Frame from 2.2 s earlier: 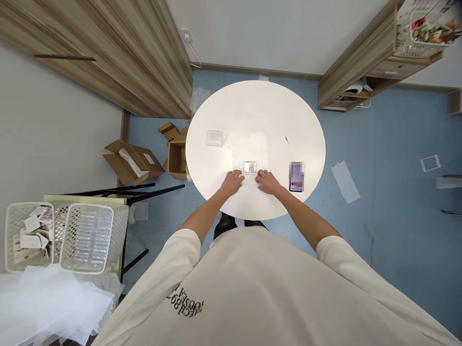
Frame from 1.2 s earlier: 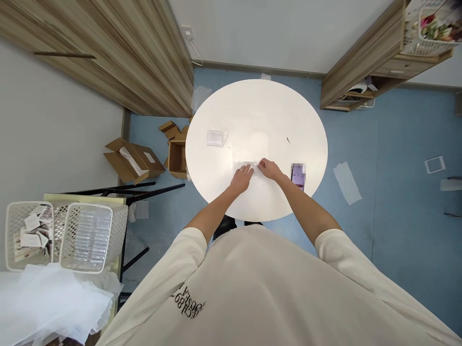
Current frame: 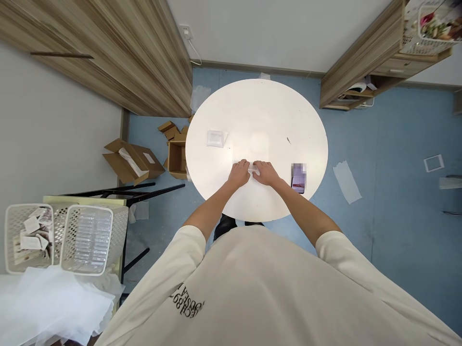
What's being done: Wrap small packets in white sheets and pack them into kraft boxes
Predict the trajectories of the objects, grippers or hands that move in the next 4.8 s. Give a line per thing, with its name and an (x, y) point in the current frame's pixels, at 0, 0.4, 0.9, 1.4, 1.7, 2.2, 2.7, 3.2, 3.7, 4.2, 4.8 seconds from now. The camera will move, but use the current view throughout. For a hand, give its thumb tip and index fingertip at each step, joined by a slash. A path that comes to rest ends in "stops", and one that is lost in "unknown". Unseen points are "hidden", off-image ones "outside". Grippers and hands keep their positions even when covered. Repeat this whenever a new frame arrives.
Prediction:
left hand: (245, 172)/(250, 167) (244, 170)/(245, 171) (239, 169)/(238, 168) (244, 178)/(251, 169) (247, 180)/(256, 171) (246, 182)/(257, 171) (245, 181)/(254, 168) (234, 175)/(234, 164) (237, 173)/(236, 171) (247, 174)/(249, 174) (247, 187)/(251, 173)
right hand: (254, 173)/(252, 167) (254, 170)/(253, 171) (251, 168)/(252, 165) (263, 170)/(265, 165) (264, 171)/(269, 169) (263, 173)/(266, 172) (258, 172)/(260, 168) (253, 175)/(249, 169) (252, 175)/(247, 170) (253, 174)/(249, 171) (256, 174)/(248, 169)

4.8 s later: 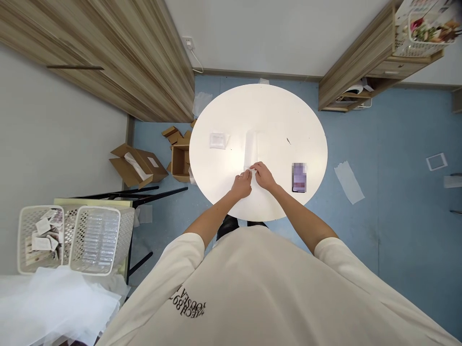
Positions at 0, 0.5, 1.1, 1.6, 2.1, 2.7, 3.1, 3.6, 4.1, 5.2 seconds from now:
white foam wrapping sheet: (252, 155) (251, 155) (252, 155) (250, 157) (253, 155) (252, 162) (252, 163) (249, 162) (250, 163) (236, 144)
left hand: (249, 187)/(252, 173) (246, 188)/(253, 175) (243, 180)/(249, 169) (245, 180)/(248, 172) (245, 170)/(247, 165) (243, 178)/(249, 167) (246, 179)/(251, 169) (245, 167)/(243, 160) (243, 175)/(247, 164) (224, 170)/(226, 159)
right hand: (257, 174)/(249, 170) (257, 182)/(250, 169) (256, 179)/(250, 167) (254, 180)/(250, 173) (255, 166)/(253, 171) (255, 175)/(255, 170) (256, 179)/(253, 171) (254, 162)/(254, 158) (252, 162)/(257, 160) (241, 141)/(243, 138)

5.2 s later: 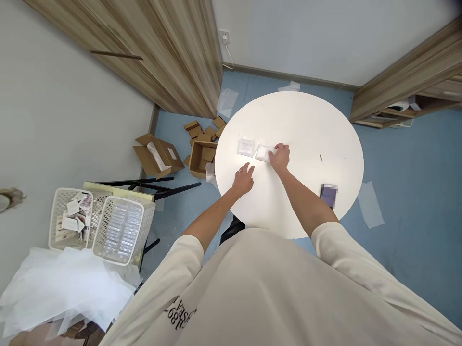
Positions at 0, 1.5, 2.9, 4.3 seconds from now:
translucent white wrapping scrap: (210, 172) (201, 228) hidden hidden
left hand: (250, 179)/(254, 168) (199, 258)/(191, 243) outside outside
right hand: (271, 152)/(274, 149) (214, 234)/(208, 229) outside outside

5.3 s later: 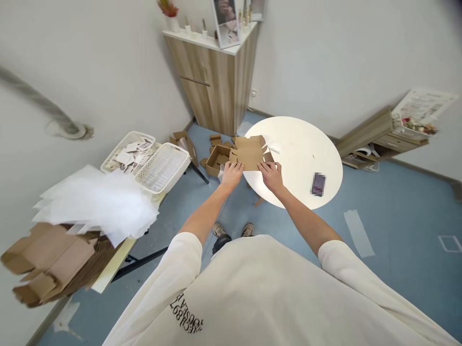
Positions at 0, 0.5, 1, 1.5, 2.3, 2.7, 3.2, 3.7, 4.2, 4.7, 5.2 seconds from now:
kraft mailer box: (250, 153) (265, 154) (271, 152) stops
left hand: (239, 171)/(246, 165) (252, 175)/(256, 174) (257, 175)/(262, 170) (254, 176)/(258, 171) (252, 181)/(258, 168) (253, 183)/(258, 173) (254, 176)/(256, 173) stops
right hand: (265, 171)/(257, 164) (272, 181)/(267, 175) (270, 177)/(269, 177) (270, 181)/(271, 177) (268, 188)/(272, 174) (269, 187)/(271, 177) (268, 182)/(271, 179) (266, 168)/(269, 160) (263, 171)/(270, 159) (265, 167)/(270, 162) (280, 165)/(279, 163)

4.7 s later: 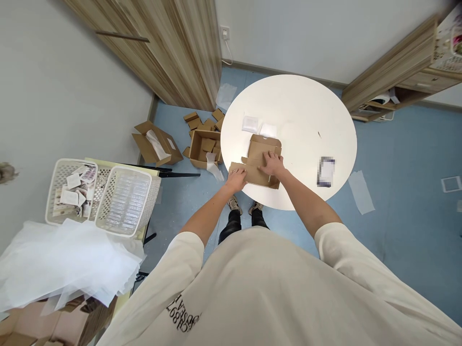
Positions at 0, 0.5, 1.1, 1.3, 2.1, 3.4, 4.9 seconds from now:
left hand: (247, 182)/(248, 173) (247, 181)/(249, 172) (248, 180)/(249, 161) (248, 181)/(249, 161) (240, 182)/(243, 167) (241, 174)/(241, 170) (251, 187)/(253, 168)
right hand: (259, 166)/(264, 154) (277, 160)/(275, 154) (277, 165)/(274, 159) (271, 164)/(273, 157) (256, 182)/(260, 162) (255, 186)/(260, 165) (255, 185)/(257, 166)

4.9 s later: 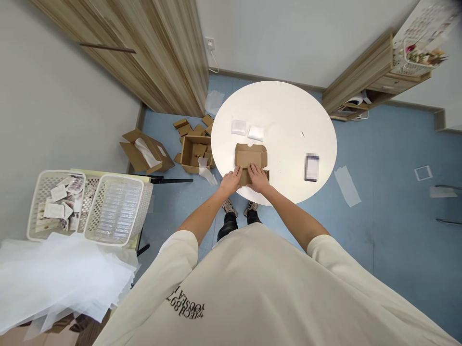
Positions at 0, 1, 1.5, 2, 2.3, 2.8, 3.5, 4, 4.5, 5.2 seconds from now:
white foam wrapping sheet: (256, 133) (256, 133) (256, 133) (256, 133) (256, 133) (256, 131) (258, 132) (247, 166) (242, 172) (244, 172)
kraft mailer box: (250, 164) (247, 161) stops
right hand: (247, 185)/(248, 166) (261, 175)/(260, 163) (257, 172)/(259, 176) (258, 173)/(259, 175) (269, 163)/(268, 170) (260, 133)/(262, 127) (263, 134)/(263, 131) (254, 165)/(251, 161) (246, 171)/(245, 170) (239, 127)/(244, 120)

